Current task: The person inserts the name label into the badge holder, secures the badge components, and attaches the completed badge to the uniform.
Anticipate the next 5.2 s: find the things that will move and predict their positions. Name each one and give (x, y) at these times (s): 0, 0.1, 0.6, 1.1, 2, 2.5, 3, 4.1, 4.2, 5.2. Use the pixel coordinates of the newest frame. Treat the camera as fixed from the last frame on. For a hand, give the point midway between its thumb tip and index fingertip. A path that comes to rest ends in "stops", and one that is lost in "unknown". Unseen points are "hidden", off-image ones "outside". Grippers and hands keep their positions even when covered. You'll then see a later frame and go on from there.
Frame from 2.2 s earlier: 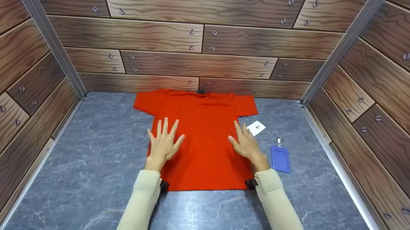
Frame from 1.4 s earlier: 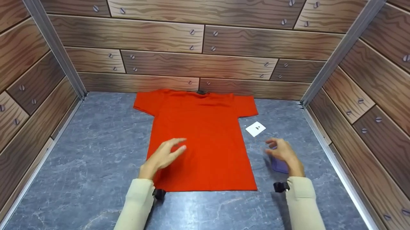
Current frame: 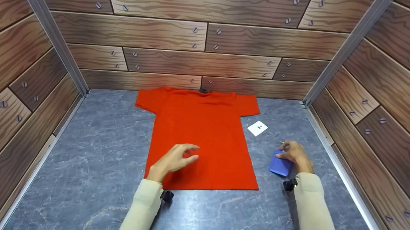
blue badge holder: (281, 164) (280, 163) (281, 162) (264, 154) (230, 156) (225, 158) (224, 159) (215, 155) (214, 154) (210, 150)
metal badge clip with clear strap: (283, 144) hidden hidden hidden hidden hidden hidden hidden hidden (230, 136)
right hand: (283, 156) (283, 156) (281, 153) (268, 143) (236, 144) (234, 146) (233, 146) (227, 144) (227, 144) (228, 138)

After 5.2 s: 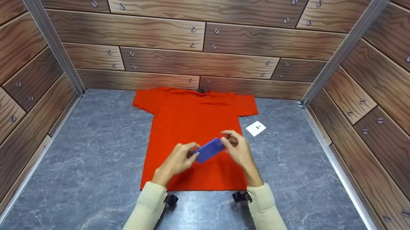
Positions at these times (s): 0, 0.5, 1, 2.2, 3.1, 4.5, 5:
blue badge holder: (209, 151) (207, 149) (205, 149) (199, 147) (198, 148) (198, 148) (196, 146)
metal badge clip with clear strap: (229, 137) (226, 137) (224, 144) (218, 150) (216, 154) (210, 153) (207, 152)
left hand: (207, 154) (205, 154) (203, 152) (196, 148) (194, 150) (199, 151) (208, 151)
right hand: (226, 139) (230, 135) (230, 140) (224, 152) (223, 158) (215, 157) (212, 157)

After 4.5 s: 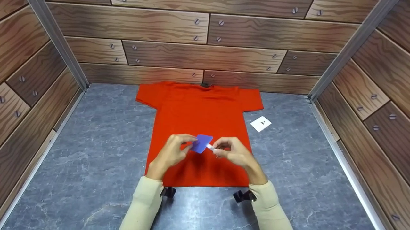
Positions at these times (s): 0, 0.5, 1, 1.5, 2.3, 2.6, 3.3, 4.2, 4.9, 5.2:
left hand: (203, 146) (212, 147) stops
right hand: (219, 153) (216, 153) (214, 153) stops

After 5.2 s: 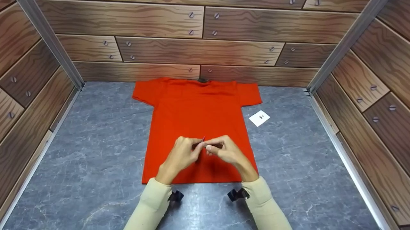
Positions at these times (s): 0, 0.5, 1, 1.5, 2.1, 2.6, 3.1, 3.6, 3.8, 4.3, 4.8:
left hand: (211, 144) (208, 146) (208, 144) (208, 143) (210, 143) (211, 147) (213, 147) (213, 151) (214, 152) stops

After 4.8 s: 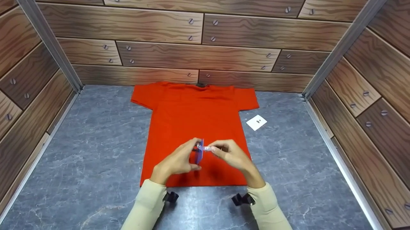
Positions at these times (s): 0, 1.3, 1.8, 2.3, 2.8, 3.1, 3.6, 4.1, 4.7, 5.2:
metal badge clip with clear strap: (208, 149) (208, 150) (211, 150) (215, 150) (216, 151) (217, 150) (219, 149) (219, 147) (219, 144) (219, 139)
left hand: (209, 156) (207, 154) (205, 154) (204, 154) (203, 153) (203, 152) (202, 152) (201, 152) stops
right hand: (214, 152) (215, 152) (217, 153) (220, 153) (221, 153) (223, 152) (225, 151) (226, 150) (226, 148) (226, 141)

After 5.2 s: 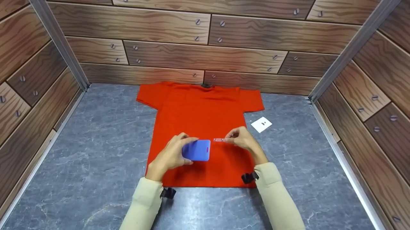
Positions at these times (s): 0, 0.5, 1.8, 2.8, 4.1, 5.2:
right hand: (230, 143) (228, 139) (229, 137) (228, 135) (216, 148) (212, 152)

